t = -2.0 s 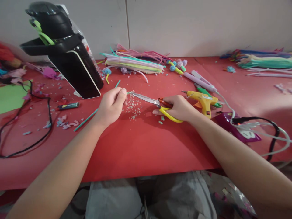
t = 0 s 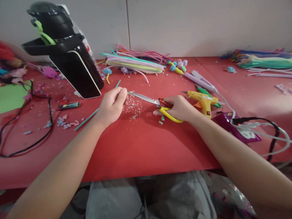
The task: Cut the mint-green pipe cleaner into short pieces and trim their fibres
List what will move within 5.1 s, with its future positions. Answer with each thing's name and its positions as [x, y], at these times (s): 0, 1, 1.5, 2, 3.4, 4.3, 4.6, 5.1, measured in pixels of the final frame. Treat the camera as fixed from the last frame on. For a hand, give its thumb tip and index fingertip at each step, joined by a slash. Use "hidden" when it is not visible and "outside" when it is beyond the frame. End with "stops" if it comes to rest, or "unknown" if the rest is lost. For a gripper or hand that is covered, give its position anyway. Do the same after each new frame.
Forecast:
short mint-green pipe cleaner piece: [129, 93] [129, 92] [128, 92] [128, 92] [129, 92] [128, 92] [127, 92] [121, 91]
left hand: [127, 90]/[126, 102] [127, 90]/[126, 100] [125, 88]/[124, 101] [125, 88]/[124, 102] [127, 89]/[127, 99] [126, 89]/[125, 100] [125, 88]/[124, 102] [119, 88]/[117, 101]

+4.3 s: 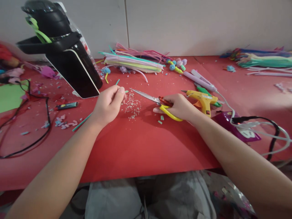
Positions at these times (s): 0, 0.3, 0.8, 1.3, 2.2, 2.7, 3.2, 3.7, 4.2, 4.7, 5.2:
yellow and red handled scissors: [157, 100] [156, 101] [157, 100] [156, 99] [160, 91] [160, 91] [160, 86] [161, 86] [168, 82] [165, 83] [164, 85]
short mint-green pipe cleaner piece: [126, 91] [126, 91] [119, 90] hidden hidden hidden hidden hidden hidden hidden hidden
short mint-green pipe cleaner piece: [160, 122] [160, 122] [160, 122] [160, 122] [160, 122] [157, 117] [154, 112] [151, 107] [152, 103] [151, 104] [151, 107]
left hand: [124, 89]/[124, 100] [123, 87]/[123, 101] [117, 87]/[115, 101] [114, 97]/[113, 97] [142, 107]/[143, 107] [160, 117]/[157, 120] [149, 106]/[147, 105] [149, 109]/[149, 108] [146, 107]/[145, 107] [146, 106]/[146, 108] [147, 108]/[149, 109]
right hand: [152, 112]/[171, 107] [152, 113]/[170, 107] [152, 112]/[170, 107] [152, 111]/[171, 106] [155, 102]/[172, 101] [154, 102]/[172, 101] [150, 109]/[161, 105] [150, 109]/[159, 105] [152, 103]/[163, 101] [151, 104]/[162, 102] [152, 108]/[163, 104]

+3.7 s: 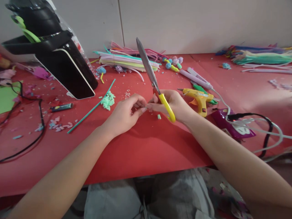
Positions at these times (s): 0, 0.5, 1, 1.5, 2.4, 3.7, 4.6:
yellow and red handled scissors: [156, 85] [163, 82] [160, 82] [158, 84] [157, 87] [152, 100] [152, 100]
short mint-green pipe cleaner piece: [147, 107] [148, 103] [146, 104] [147, 107] [149, 111] [124, 93] [125, 93]
left hand: [145, 109]/[145, 108] [142, 107]/[141, 107] [142, 106]/[142, 108] [143, 108]/[145, 109] [145, 112]/[147, 113] [122, 94]/[121, 100] [122, 94]/[121, 100]
right hand: [145, 110]/[155, 105] [148, 102]/[159, 100] [146, 104]/[158, 102] [148, 108]/[159, 103] [150, 113]/[160, 107] [154, 109]/[166, 107] [151, 109]/[167, 106]

